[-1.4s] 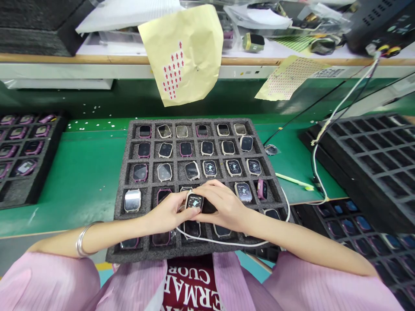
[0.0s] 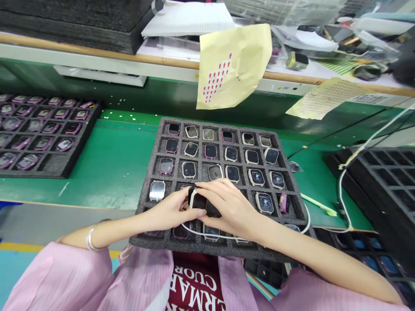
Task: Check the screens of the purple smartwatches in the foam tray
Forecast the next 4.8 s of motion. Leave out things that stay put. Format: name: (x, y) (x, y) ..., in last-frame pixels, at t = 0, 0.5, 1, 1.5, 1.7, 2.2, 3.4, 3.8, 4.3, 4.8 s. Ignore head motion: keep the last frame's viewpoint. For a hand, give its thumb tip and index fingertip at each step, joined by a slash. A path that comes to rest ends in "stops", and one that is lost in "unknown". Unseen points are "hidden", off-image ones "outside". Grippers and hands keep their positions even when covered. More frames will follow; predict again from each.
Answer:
gold smartwatch: (198, 200) (204, 204) (196, 200) (195, 195) (198, 183) (200, 175) (199, 176) (201, 175) (212, 174) hidden
purple smartwatch: (190, 192) (190, 192) (190, 192) (190, 192) (190, 192) (190, 192) (190, 192) (190, 192) (190, 192) (189, 180)
black charging dock with white cable: (191, 195) (192, 199) hidden hidden hidden hidden hidden hidden (178, 178) (176, 183)
gray foam tray of smartwatches: (220, 181) (220, 181) (220, 181) (221, 182) (222, 175) (221, 163) stops
left hand: (205, 211)/(203, 199) (207, 216)/(206, 201) (204, 206)/(202, 205) (205, 197)/(199, 202) (206, 186)/(201, 191) (207, 181)/(205, 183) (204, 180)/(203, 182) (206, 183)/(205, 180) (189, 189)/(187, 179) (188, 193)/(184, 180)
right hand: (200, 210)/(196, 194) (205, 212)/(199, 192) (203, 216)/(197, 199) (203, 254)/(195, 248) (204, 239)/(197, 235) (212, 198)/(207, 177) (197, 186)/(196, 168) (200, 185)/(198, 167) (200, 184)/(198, 170) (189, 189)/(190, 169)

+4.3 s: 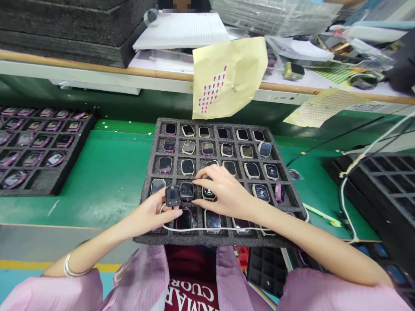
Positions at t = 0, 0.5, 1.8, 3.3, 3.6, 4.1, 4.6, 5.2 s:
purple smartwatch: (186, 191) (184, 198) (177, 196) (172, 198) (173, 197) (174, 200) (176, 199) (172, 204)
left hand: (184, 209)/(182, 196) (183, 214)/(179, 196) (183, 200)/(185, 196) (174, 202)/(177, 209) (171, 198)/(177, 207) (182, 204)/(182, 200) (184, 205)/(180, 201) (177, 211)/(181, 211)
right hand: (196, 200)/(194, 185) (185, 209)/(185, 187) (178, 204)/(172, 189) (178, 202)/(170, 187) (177, 197)/(170, 185) (177, 217)/(168, 189) (176, 207)/(169, 188) (178, 207)/(169, 194)

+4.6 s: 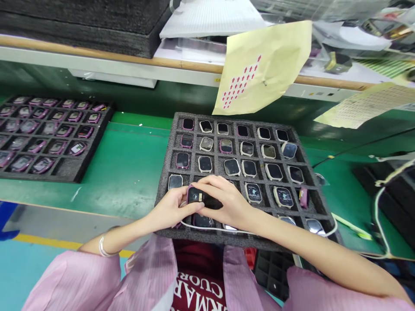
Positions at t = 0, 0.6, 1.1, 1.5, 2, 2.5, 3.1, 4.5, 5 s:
silver smartwatch: (175, 182) (175, 182) (175, 182) (175, 182) (175, 182) (175, 182) (175, 182) (183, 207) (180, 200)
left hand: (205, 204)/(200, 199) (200, 210)/(201, 210) (203, 204)/(203, 198) (198, 194)/(201, 196) (203, 204)/(205, 193) (199, 210)/(201, 207) (202, 203)/(206, 193) (190, 220)/(177, 222) (188, 200)/(187, 198)
right hand: (196, 205)/(190, 186) (202, 206)/(192, 192) (197, 214)/(191, 188) (199, 207)/(196, 184) (195, 206)/(193, 187) (203, 205)/(192, 192) (198, 207)/(193, 185) (183, 214)/(179, 201) (183, 207)/(176, 191)

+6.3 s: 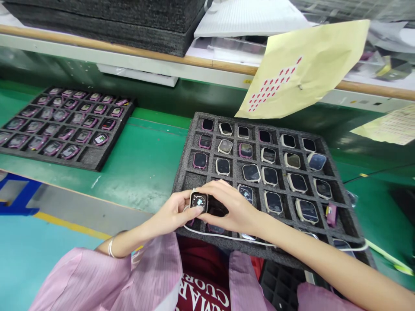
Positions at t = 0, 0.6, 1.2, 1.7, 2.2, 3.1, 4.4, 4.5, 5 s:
silver smartwatch: (198, 202) (201, 199) (194, 185) stops
purple smartwatch with yellow battery: hidden hidden hidden (187, 221) (198, 206) (203, 232) (206, 244) (206, 251) (212, 225)
black charging dock with white cable: hidden (192, 200) (167, 207) (177, 215) (178, 209) (177, 222) (174, 222) (178, 222) (184, 207)
left hand: (205, 207)/(208, 200) (207, 211)/(206, 199) (175, 214)/(177, 203) (194, 236)/(193, 211) (190, 222)/(192, 206) (202, 236)/(188, 208) (200, 239)/(192, 225) (203, 243)/(191, 225) (210, 227)/(194, 202)
right hand: (200, 213)/(195, 193) (204, 211)/(200, 191) (190, 216)/(187, 205) (198, 229)/(184, 212) (199, 224)/(193, 192) (208, 258)/(193, 222) (211, 271)/(194, 230) (212, 281)/(192, 235) (223, 239)/(206, 211)

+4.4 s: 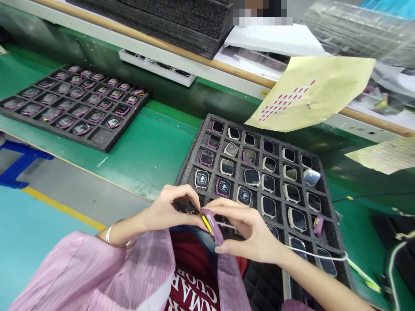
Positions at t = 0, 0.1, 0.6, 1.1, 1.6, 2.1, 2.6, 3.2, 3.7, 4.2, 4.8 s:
purple smartwatch with yellow battery: (212, 227) (212, 233) (220, 212) (208, 196) (218, 190) (217, 207) (214, 224) (222, 224) (236, 210) (232, 213) (226, 217)
black charging dock with white cable: (185, 205) (188, 206) (195, 194) (197, 194) (194, 189) (190, 199) (195, 195) (202, 197) (199, 190) (197, 180) (197, 180)
left hand: (205, 224)/(199, 211) (207, 228)/(197, 212) (216, 215)/(202, 192) (211, 220)/(210, 199) (215, 199)/(211, 196) (213, 210)/(210, 201) (213, 233)/(206, 198) (216, 222)/(214, 197) (210, 197)/(214, 177) (222, 202)/(235, 218) (224, 213)/(226, 194)
right hand: (214, 251)/(203, 214) (214, 259)/(201, 218) (230, 224)/(215, 200) (214, 205)/(208, 185) (222, 190)/(214, 183) (220, 219)/(210, 198) (221, 254)/(205, 211) (210, 244)/(199, 204) (219, 213)/(219, 192) (239, 228)/(215, 213) (238, 222)/(222, 208)

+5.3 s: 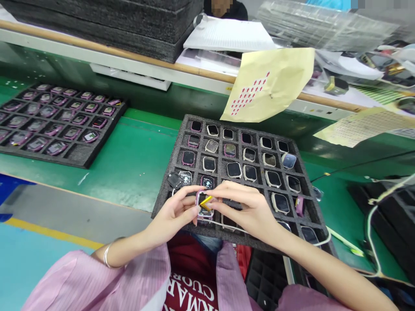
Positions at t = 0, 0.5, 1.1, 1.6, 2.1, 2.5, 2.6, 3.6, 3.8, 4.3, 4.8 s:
purple smartwatch with yellow battery: (204, 206) (205, 204) (208, 214) (203, 215) (207, 217) (220, 196) (217, 197) (204, 195) (196, 196) stops
black charging dock with white cable: (175, 180) (175, 180) (175, 180) (175, 180) (175, 180) (175, 180) (174, 180) (191, 193) (191, 195) hidden hidden
left hand: (201, 208)/(206, 188) (200, 209)/(204, 184) (198, 218)/(198, 184) (205, 220)/(197, 189) (206, 218)/(199, 196) (187, 194)/(173, 166) (179, 185)/(174, 169) (197, 205)/(196, 181) (200, 213)/(201, 183) (200, 204)/(198, 192) (201, 208)/(201, 199)
right hand: (213, 202)/(204, 193) (206, 202)/(204, 203) (203, 214)/(205, 205) (203, 213)/(200, 205) (214, 235)/(201, 200) (227, 197)/(213, 179) (223, 195)/(212, 177) (201, 208)/(199, 182) (201, 206)/(192, 187) (194, 203)/(184, 189) (196, 205)/(187, 185)

